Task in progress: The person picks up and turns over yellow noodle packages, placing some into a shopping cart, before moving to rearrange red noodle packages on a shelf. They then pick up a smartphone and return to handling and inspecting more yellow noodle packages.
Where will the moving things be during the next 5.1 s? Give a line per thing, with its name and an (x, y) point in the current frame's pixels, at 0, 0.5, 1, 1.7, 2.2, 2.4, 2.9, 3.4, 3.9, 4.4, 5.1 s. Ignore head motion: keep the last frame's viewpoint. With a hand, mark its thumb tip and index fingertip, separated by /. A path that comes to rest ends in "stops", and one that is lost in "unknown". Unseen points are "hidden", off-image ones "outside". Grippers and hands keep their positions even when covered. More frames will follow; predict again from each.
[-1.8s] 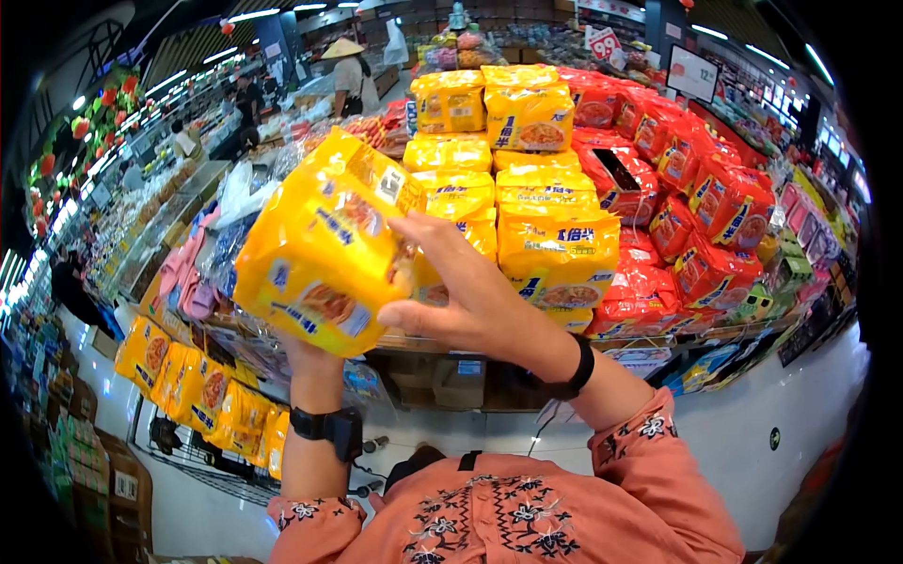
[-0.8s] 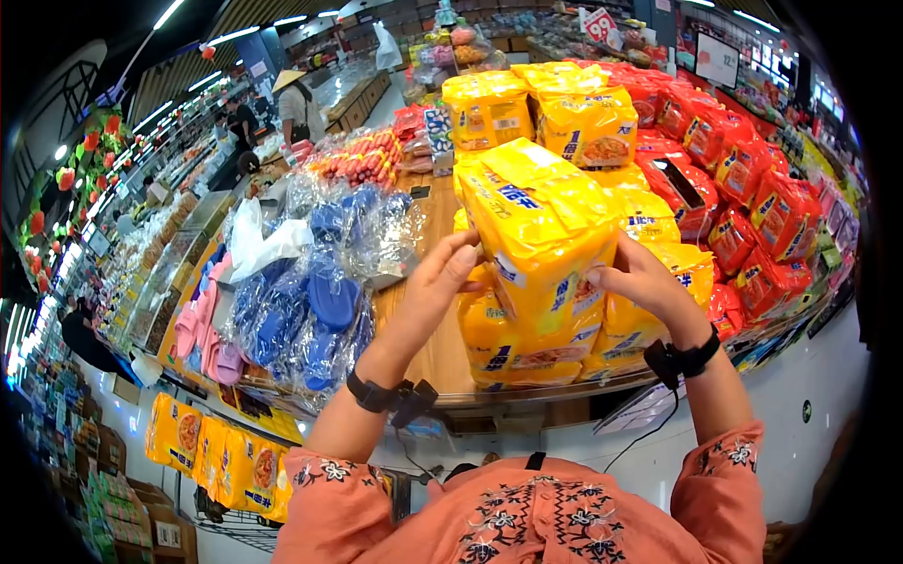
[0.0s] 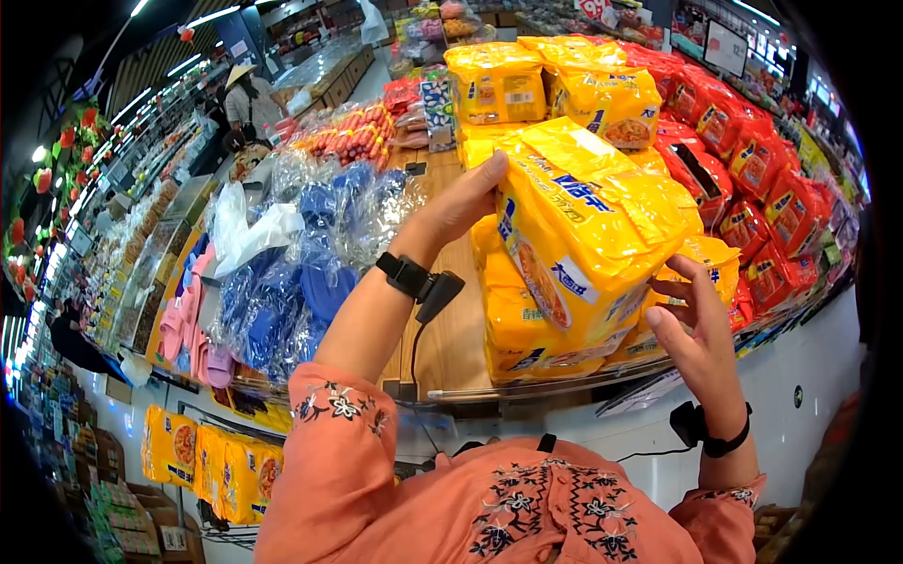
yellow noodle multipack: (590, 233) (573, 181) (502, 103) (507, 103) (508, 104) (506, 105) (508, 115) stops
left hand: (503, 148)/(538, 154) (503, 109)/(527, 122) (443, 70)/(456, 78) (487, 90)/(469, 83) (484, 106)/(478, 102) (480, 106)/(476, 100) (446, 223)/(432, 197) (483, 444)/(479, 433) (370, 514)/(370, 510) (222, 531)/(236, 519) (223, 516)/(231, 501)
right hand: (653, 312)/(667, 260) (654, 205)/(642, 173) (542, 51)/(540, 67) (533, 64)/(533, 64) (541, 98)/(540, 88) (547, 86)/(543, 67) (705, 221)/(674, 175) (591, 429)/(572, 424) (496, 476)/(487, 475) (361, 476)/(366, 476) (247, 476)/(241, 460)

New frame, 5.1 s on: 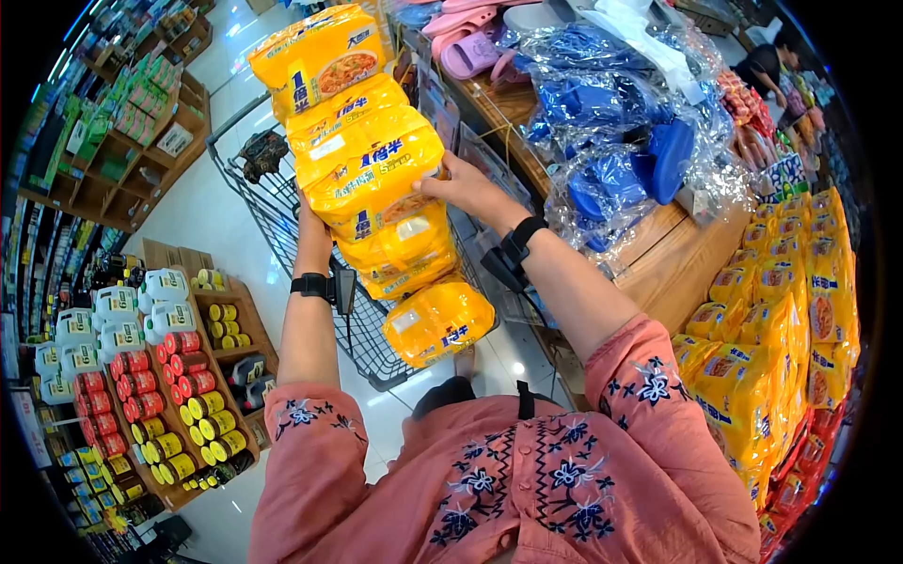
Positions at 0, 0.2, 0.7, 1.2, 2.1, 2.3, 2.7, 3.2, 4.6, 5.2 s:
yellow noodle multipack: (370, 172) (367, 173) (473, 260) (572, 357) (624, 433) (638, 446) (644, 457) (645, 458) (640, 442) (633, 450)
left hand: (300, 183)/(325, 174) (304, 187)/(320, 174) (357, 237)/(379, 224) (475, 342)/(492, 319) (557, 433)/(573, 414) (576, 442)/(595, 424) (615, 487)/(631, 458) (615, 498)/(630, 469) (546, 432)/(564, 412) (570, 448)/(598, 425)
right hand: (417, 183)/(418, 156) (418, 184)/(411, 170) (591, 236)/(551, 233) (700, 387)/(662, 361) (690, 452)/(666, 432) (700, 465)/(681, 445) (690, 454)/(673, 439) (680, 451)/(666, 441) (689, 506)/(667, 487) (697, 512)/(673, 481)

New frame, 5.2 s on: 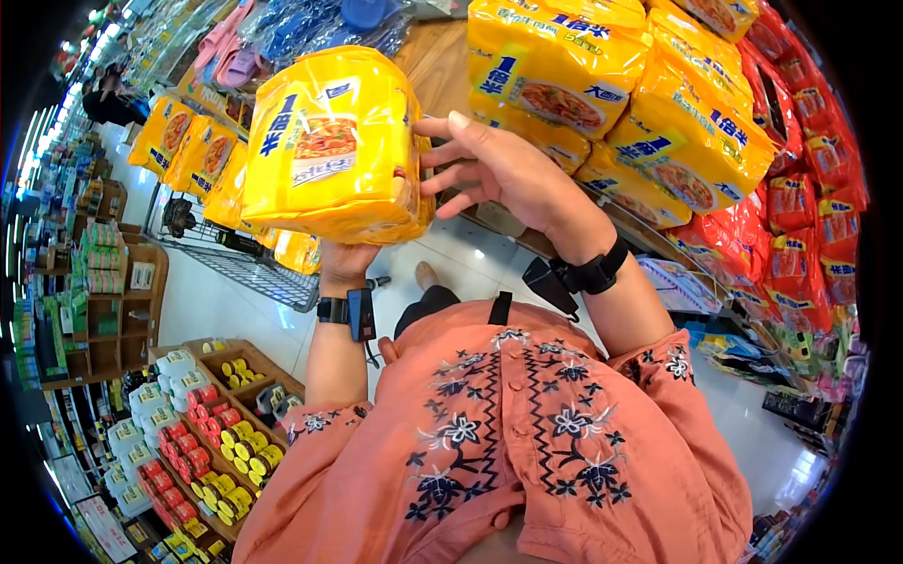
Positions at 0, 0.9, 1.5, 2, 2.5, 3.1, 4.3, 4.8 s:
yellow noodle multipack: (339, 147) (331, 144) (343, 135) (377, 120) (451, 54) (700, 4) outside outside
left hand: (325, 199)/(361, 174) (355, 201)/(377, 172) (328, 198)/(365, 169) (291, 187)/(318, 155) (291, 127)/(323, 95) outside outside outside
right hand: (458, 115)/(420, 133) (495, 114)/(434, 142) (508, 118)/(441, 135) (507, 135)/(463, 125) (609, 119)/(554, 82) (778, 106)/(742, 71) (748, 63)/(733, 50) (722, 74)/(732, 63)

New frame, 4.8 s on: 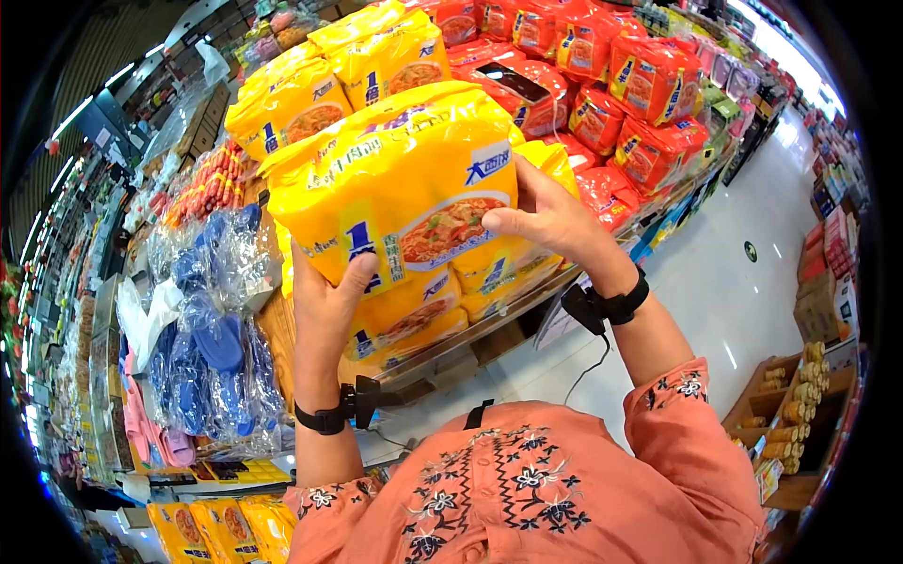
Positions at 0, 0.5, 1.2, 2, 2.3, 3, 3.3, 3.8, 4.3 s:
yellow noodle multipack: (392, 183) (398, 189) (459, 110) (470, 69) (463, 107) (423, 35) (424, 60) (421, 81) (424, 85)
left hand: (370, 256)/(331, 220) (384, 281)/(341, 232) (524, 201)/(435, 106) (474, 122)/(418, 73) (465, 140)/(428, 112) (419, 41)/(395, 41) (399, 67)/(382, 75) (415, 92)/(398, 92) (417, 88)/(388, 97)
right hand: (489, 215)/(478, 160) (484, 232)/(474, 181) (564, 102)/(521, 97) (563, 60)/(532, 46) (541, 90)/(516, 82) (513, 30)/(487, 16) (490, 47)/(470, 34) (484, 79)/(470, 58) (495, 79)/(479, 63)

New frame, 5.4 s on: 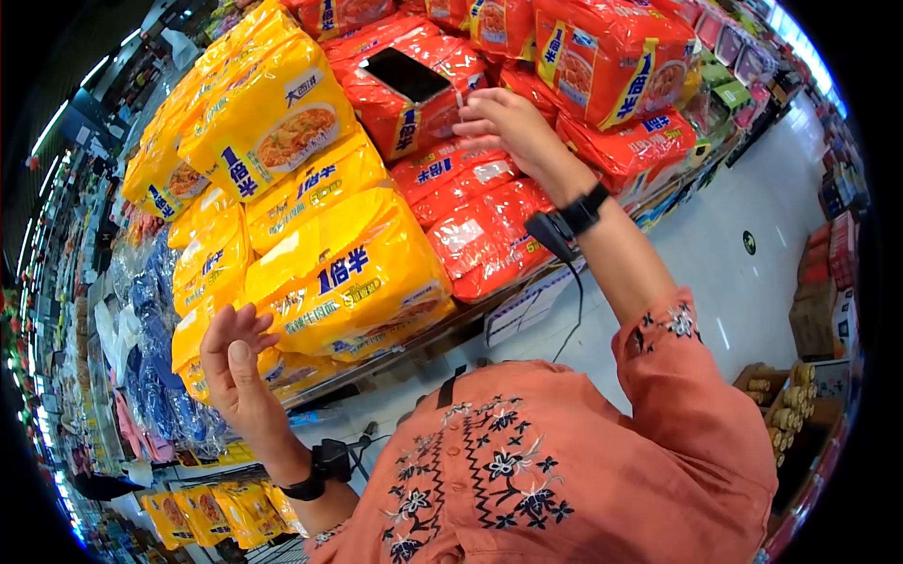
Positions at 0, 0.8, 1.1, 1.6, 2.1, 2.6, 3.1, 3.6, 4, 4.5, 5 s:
black smartphone: (406, 75) (404, 74) (403, 66) (242, 338) (188, 318) (215, 307) (202, 319) stops
red noodle multipack: (491, 240) (491, 240) (491, 240) (491, 240) (491, 240) (491, 240) (491, 240) (491, 240) (509, 227) (525, 229) (557, 226)
left hand: (232, 343)/(225, 308) (271, 375)/(276, 349) (260, 368)/(273, 339) (221, 378)/(250, 350) (157, 350)/(186, 359) (185, 337)/(182, 344) (498, 281)/(494, 268) (527, 238)/(522, 228) (510, 238)/(510, 235) (526, 238)/(526, 228) (556, 237)/(562, 227)
right hand: (473, 101)/(467, 101) (441, 73)/(436, 83) (497, 86)/(484, 98) (284, 390)/(285, 390) (336, 402)/(336, 408) (450, 347)/(439, 353) (562, 261)/(551, 268) (574, 276)/(570, 284) (555, 275)/(546, 284) (549, 269)/(531, 271) (573, 287)/(549, 294)

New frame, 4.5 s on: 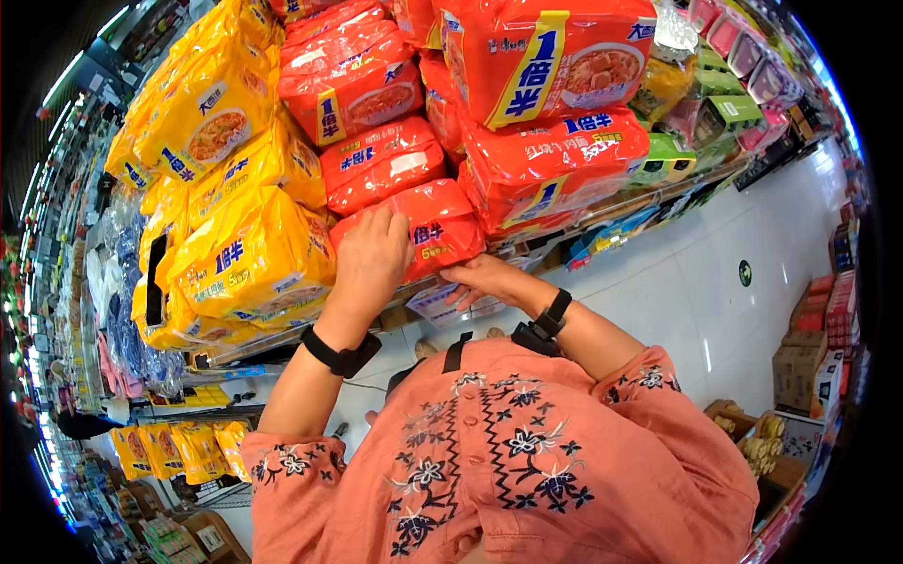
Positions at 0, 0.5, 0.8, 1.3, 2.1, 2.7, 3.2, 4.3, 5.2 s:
red noodle multipack: (412, 230) (406, 238) (411, 224) outside outside outside stops
left hand: (403, 241)/(398, 232) (391, 251)/(386, 244) (352, 248)/(345, 231) unknown
right hand: (442, 272)/(434, 270) (445, 298)/(433, 299) (461, 332)/(435, 324) (276, 26)/(273, 25) outside outside/(311, 3) outside (329, 90)/(322, 89) (408, 209)/(403, 214)

